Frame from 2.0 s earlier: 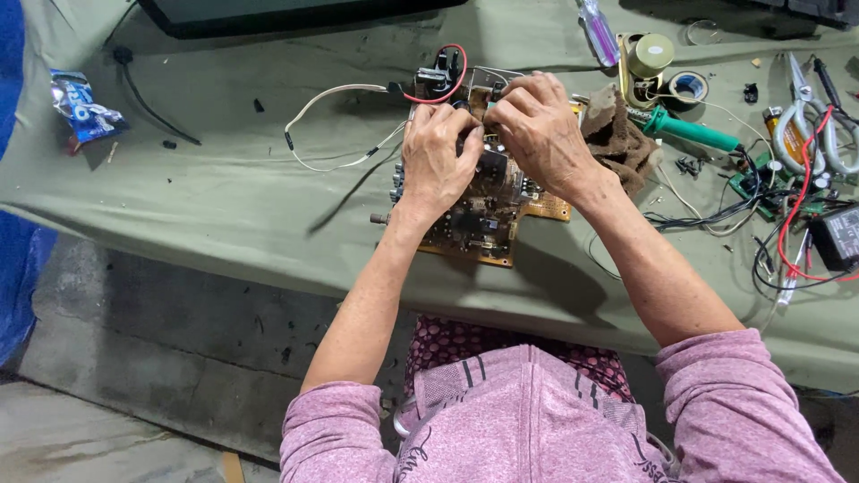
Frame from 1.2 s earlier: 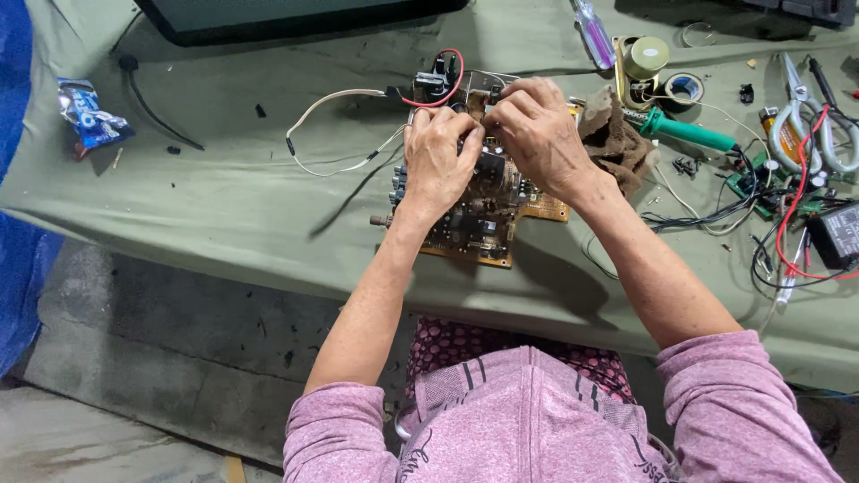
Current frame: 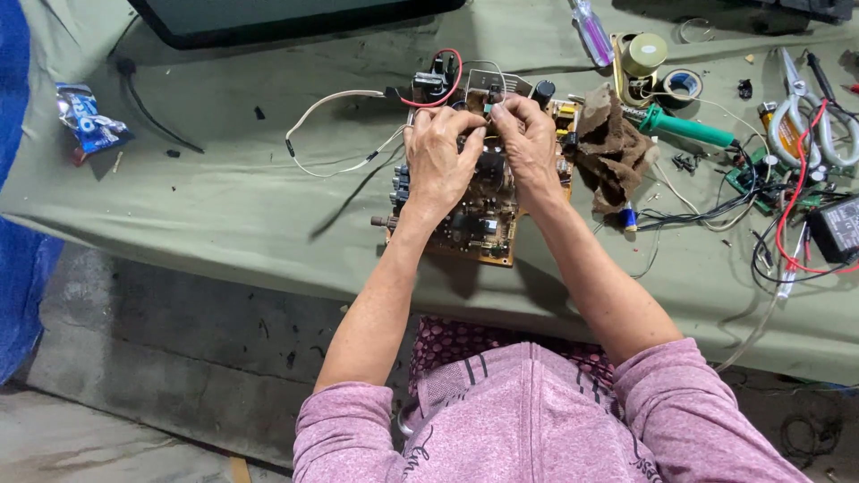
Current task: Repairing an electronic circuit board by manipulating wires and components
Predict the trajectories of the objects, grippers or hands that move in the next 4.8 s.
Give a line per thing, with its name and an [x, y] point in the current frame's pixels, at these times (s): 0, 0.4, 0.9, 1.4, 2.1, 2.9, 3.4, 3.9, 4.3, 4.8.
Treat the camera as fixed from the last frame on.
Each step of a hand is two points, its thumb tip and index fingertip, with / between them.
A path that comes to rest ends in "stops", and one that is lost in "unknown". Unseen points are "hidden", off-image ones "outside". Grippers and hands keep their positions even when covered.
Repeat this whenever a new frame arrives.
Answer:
long white wire with black tape bands: [289, 137] [289, 135] [289, 136] [289, 136] [287, 131] [292, 139] [289, 136] [287, 120] stops
left hand: [482, 131]/[483, 128] [483, 133]/[484, 129] [483, 136]/[483, 132] [485, 134]/[482, 129] [486, 134]/[486, 128] [487, 113]/[486, 120] [483, 123]/[483, 128] [481, 125]/[479, 118] [477, 128]/[475, 121] [472, 140]/[470, 132]
right hand: [497, 107]/[492, 120] [493, 111]/[492, 118] [491, 115]/[492, 121] [494, 112]/[495, 118] [496, 108]/[499, 117] [494, 108]/[497, 118] [503, 105]/[497, 107] [494, 131]/[487, 111] [498, 118]/[494, 110] [489, 128]/[491, 120]

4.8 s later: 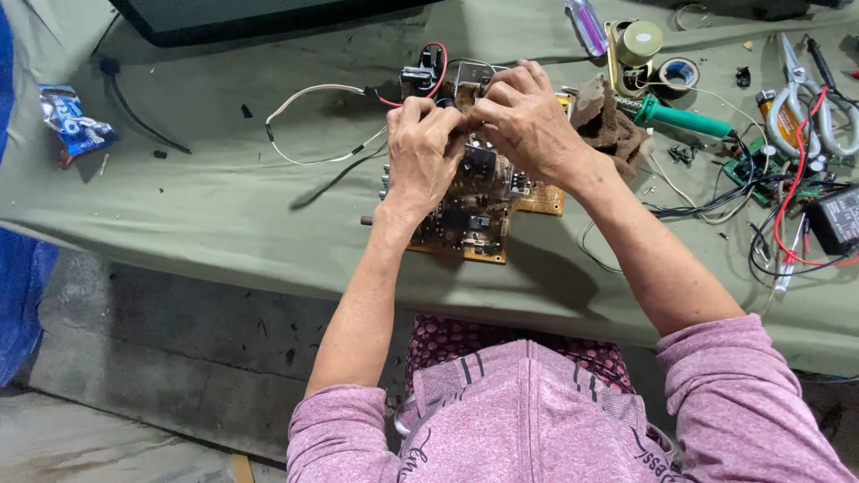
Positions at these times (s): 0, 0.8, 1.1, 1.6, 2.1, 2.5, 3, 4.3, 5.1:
long white wire with black tape bands: [267, 123] [269, 129] [263, 126] [267, 145] [268, 145] [269, 148] [270, 142] [263, 130] [292, 109]
short thin white wire: [483, 64] [480, 68] [476, 75] [474, 84] [483, 86] [488, 86] [488, 80] [487, 77] [511, 70]
left hand: [460, 137]/[458, 129] [457, 139]/[460, 132] [453, 139]/[455, 132] [465, 139]/[464, 132] [470, 145]/[466, 139] [471, 146]/[464, 144] [465, 142]/[463, 137] [464, 136]/[457, 132] [482, 131]/[480, 120]
right hand: [478, 125]/[479, 116] [468, 131]/[472, 124] [474, 132]/[470, 117] [476, 124]/[476, 122] [475, 127]/[480, 127] [479, 133]/[479, 132] [475, 125]/[475, 126] [473, 131]/[464, 126] [483, 138]/[478, 124]

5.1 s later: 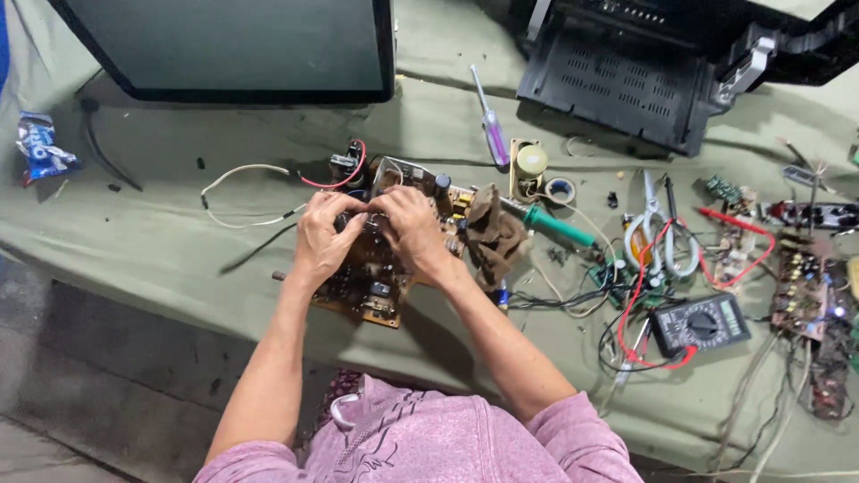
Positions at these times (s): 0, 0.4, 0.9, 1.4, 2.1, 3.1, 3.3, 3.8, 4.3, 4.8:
long white wire with black tape bands: [203, 195] [208, 204] [176, 210] [170, 209] [176, 202] [174, 195] [175, 195] [180, 197] [180, 193] [177, 190]
short thin white wire: [399, 172] [399, 173] [377, 173] [366, 168] [366, 170] [365, 163] [367, 164] stops
left hand: [366, 218]/[366, 210] [371, 222]/[369, 217] [346, 205]/[343, 201] [345, 211]/[340, 210] [356, 220]/[351, 214] [351, 207]/[347, 205] [353, 207]/[351, 206] [361, 211]/[361, 208] [361, 209]/[359, 207] [347, 204]/[349, 202]
right hand: [376, 220]/[370, 210] [378, 221]/[375, 214] [380, 197]/[377, 191] [359, 191]/[357, 191] [358, 194]/[358, 199] [355, 189]/[358, 193] [359, 189]/[360, 191] [365, 200]/[370, 196] [366, 194]/[366, 193] [361, 195]/[361, 195]

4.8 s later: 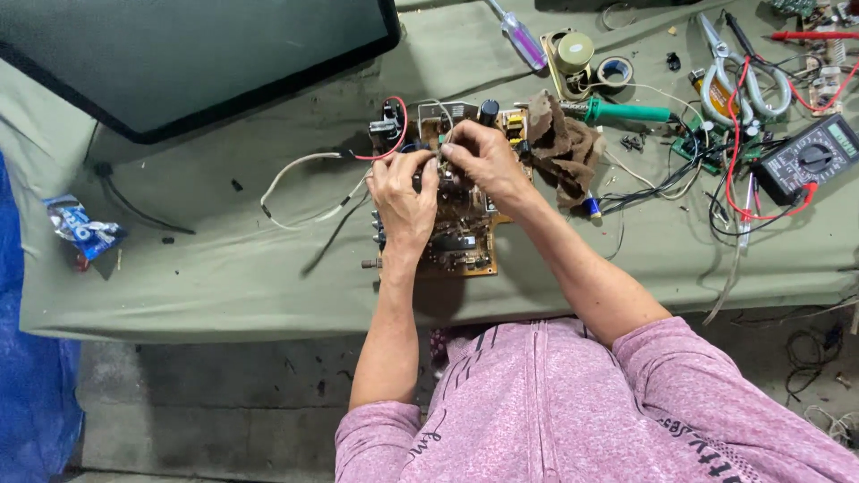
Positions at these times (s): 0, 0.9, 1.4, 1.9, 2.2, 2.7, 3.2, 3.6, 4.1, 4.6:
right hand: [443, 148]/[443, 147] [439, 141]/[442, 142] [441, 144]/[442, 148] [453, 135]/[455, 118] [438, 154]/[435, 149] stops

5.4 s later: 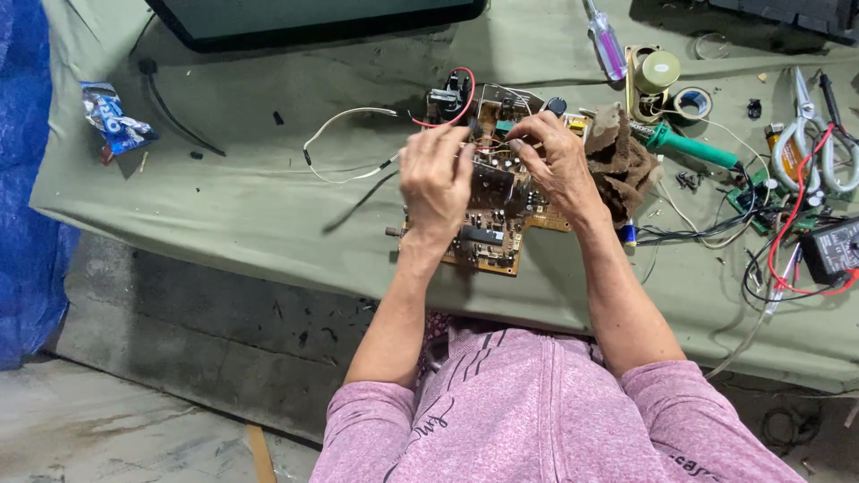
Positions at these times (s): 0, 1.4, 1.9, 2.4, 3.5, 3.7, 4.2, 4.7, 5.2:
long white wire with black tape bands: [305, 146] [310, 114] [322, 127] [322, 108] [321, 140] [316, 116] [315, 132] [315, 139] [312, 141]
left hand: [468, 145]/[467, 135] [463, 138]/[459, 135] [482, 133]/[478, 130] [469, 138]/[469, 136] [461, 137]/[459, 141] [461, 136]/[458, 139] [465, 145]/[463, 140] stops
right hand: [513, 139]/[509, 137] [507, 131]/[513, 133] [489, 126]/[489, 110] [477, 136]/[477, 128] [470, 135]/[467, 132] [471, 142]/[470, 133] [472, 142]/[468, 137] stops

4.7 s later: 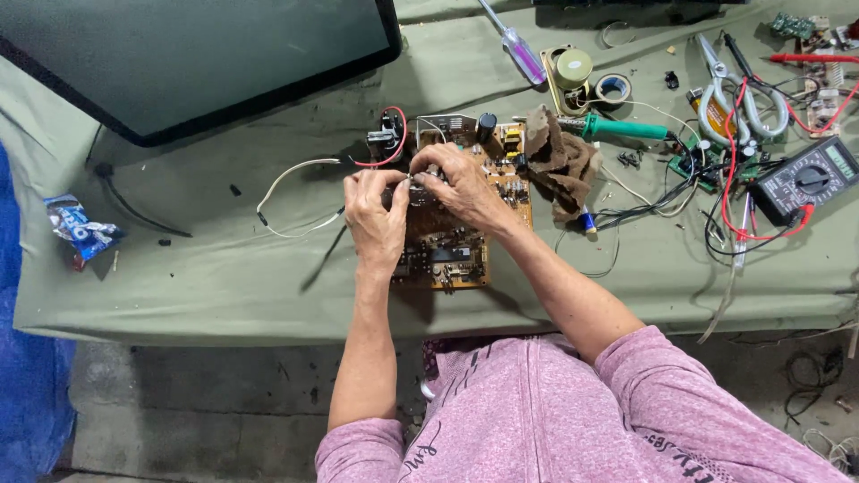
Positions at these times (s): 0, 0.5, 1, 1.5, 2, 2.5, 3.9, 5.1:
left hand: [408, 181]/[404, 181] [402, 183]/[401, 182] [393, 180]/[396, 181] [384, 185]/[382, 173] [416, 184]/[414, 179] [422, 186]/[417, 182] [418, 180]/[419, 180] [431, 186]/[429, 186]
right hand: [414, 174]/[412, 170] [415, 177]/[408, 173] [411, 172]/[402, 168] [422, 181]/[419, 175] [432, 178]/[423, 174] [433, 177]/[426, 172] [446, 160]/[441, 159] [437, 165]/[440, 169]

